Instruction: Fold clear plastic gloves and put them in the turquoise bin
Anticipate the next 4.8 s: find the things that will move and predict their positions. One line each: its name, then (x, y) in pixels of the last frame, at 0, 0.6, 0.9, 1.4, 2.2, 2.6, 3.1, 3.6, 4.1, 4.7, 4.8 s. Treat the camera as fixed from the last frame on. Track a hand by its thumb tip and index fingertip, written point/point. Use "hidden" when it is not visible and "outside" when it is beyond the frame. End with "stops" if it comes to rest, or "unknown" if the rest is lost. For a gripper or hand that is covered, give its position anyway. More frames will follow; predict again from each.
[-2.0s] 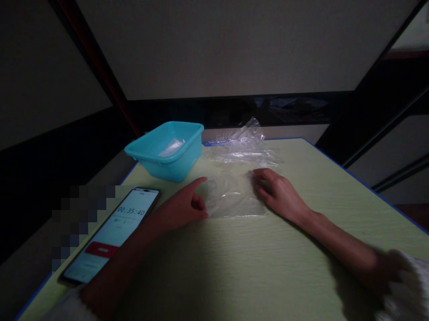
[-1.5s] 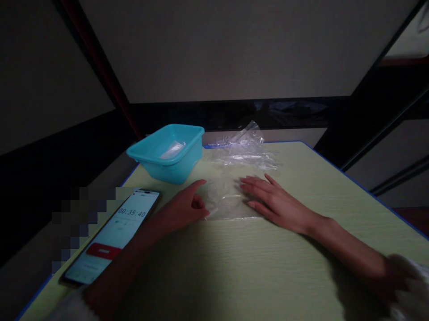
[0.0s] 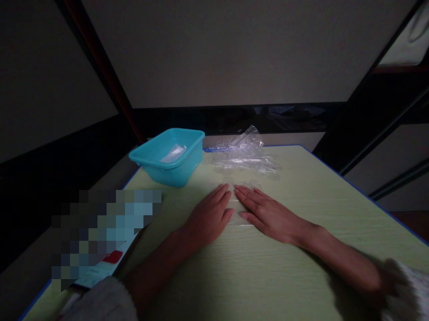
left hand: (232, 211)/(233, 194) (232, 214)/(231, 192) (233, 215)/(230, 192) (229, 207)/(227, 188) unknown
right hand: (239, 216)/(232, 193) (244, 224)/(239, 188) (246, 222)/(242, 187) (256, 199)/(254, 178) (265, 193)/(252, 174) (258, 198)/(251, 179) (257, 211)/(248, 183) (257, 211)/(248, 183) (258, 214)/(249, 183) (263, 225)/(250, 183) (262, 220)/(251, 181)

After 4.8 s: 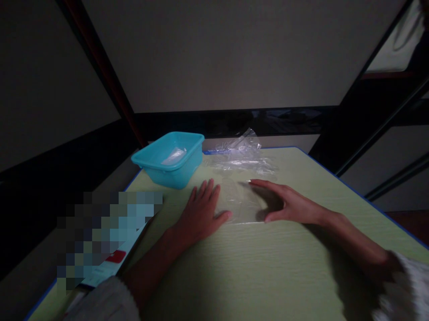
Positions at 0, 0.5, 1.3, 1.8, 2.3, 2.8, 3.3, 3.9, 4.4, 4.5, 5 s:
clear plastic glove: (237, 202) (237, 202) (235, 201) (237, 203) (239, 199) (239, 192) (248, 207) (265, 229) (259, 237) (247, 230) (240, 225)
left hand: (227, 212)/(219, 188) (237, 217)/(227, 191) (226, 228)/(228, 217) (226, 228)/(229, 218) (224, 218)/(228, 216) (213, 196)/(218, 200) (222, 199)/(221, 207) (222, 208)/(221, 214) (224, 205)/(225, 211) (224, 205)/(222, 208) (220, 197)/(215, 203)
right hand: (260, 219)/(249, 182) (236, 215)/(233, 191) (257, 225)/(254, 223) (258, 217)/(252, 221) (258, 206)/(255, 211) (264, 194)/(261, 200) (273, 190)/(274, 198) (308, 202)/(309, 213) (281, 198)/(284, 209) (267, 197)/(272, 205) (255, 196)/(261, 201)

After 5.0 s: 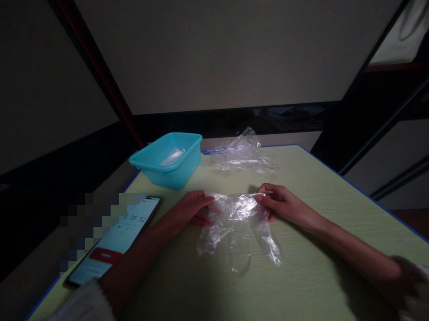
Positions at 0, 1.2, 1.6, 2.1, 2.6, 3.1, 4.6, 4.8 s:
clear plastic glove: (237, 226) (238, 217) (238, 217) (238, 217) (243, 215) (246, 226) (243, 227) (242, 226)
left hand: (217, 198)/(213, 204) (207, 190)/(208, 187) (223, 207)/(227, 191) (222, 209)/(226, 191) (216, 198)/(218, 184) (212, 194)/(214, 184) (245, 224)/(240, 199) (259, 243)/(246, 207)
right hand: (252, 196)/(259, 201) (260, 190)/(256, 193) (252, 205)/(240, 195) (256, 200)/(246, 193) (261, 197)/(250, 189) (269, 207)/(254, 199) (258, 252)/(245, 185) (258, 253)/(243, 186)

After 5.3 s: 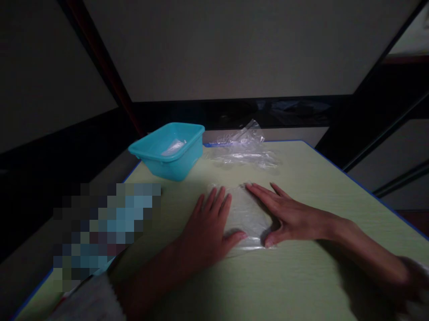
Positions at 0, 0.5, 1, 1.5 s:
left hand: (244, 235)/(231, 198) (227, 211)/(223, 190) (231, 217)/(235, 221) (231, 215)/(234, 220)
right hand: (263, 248)/(246, 186) (264, 234)/(254, 219) (279, 248)/(282, 257) (280, 245)/(280, 258)

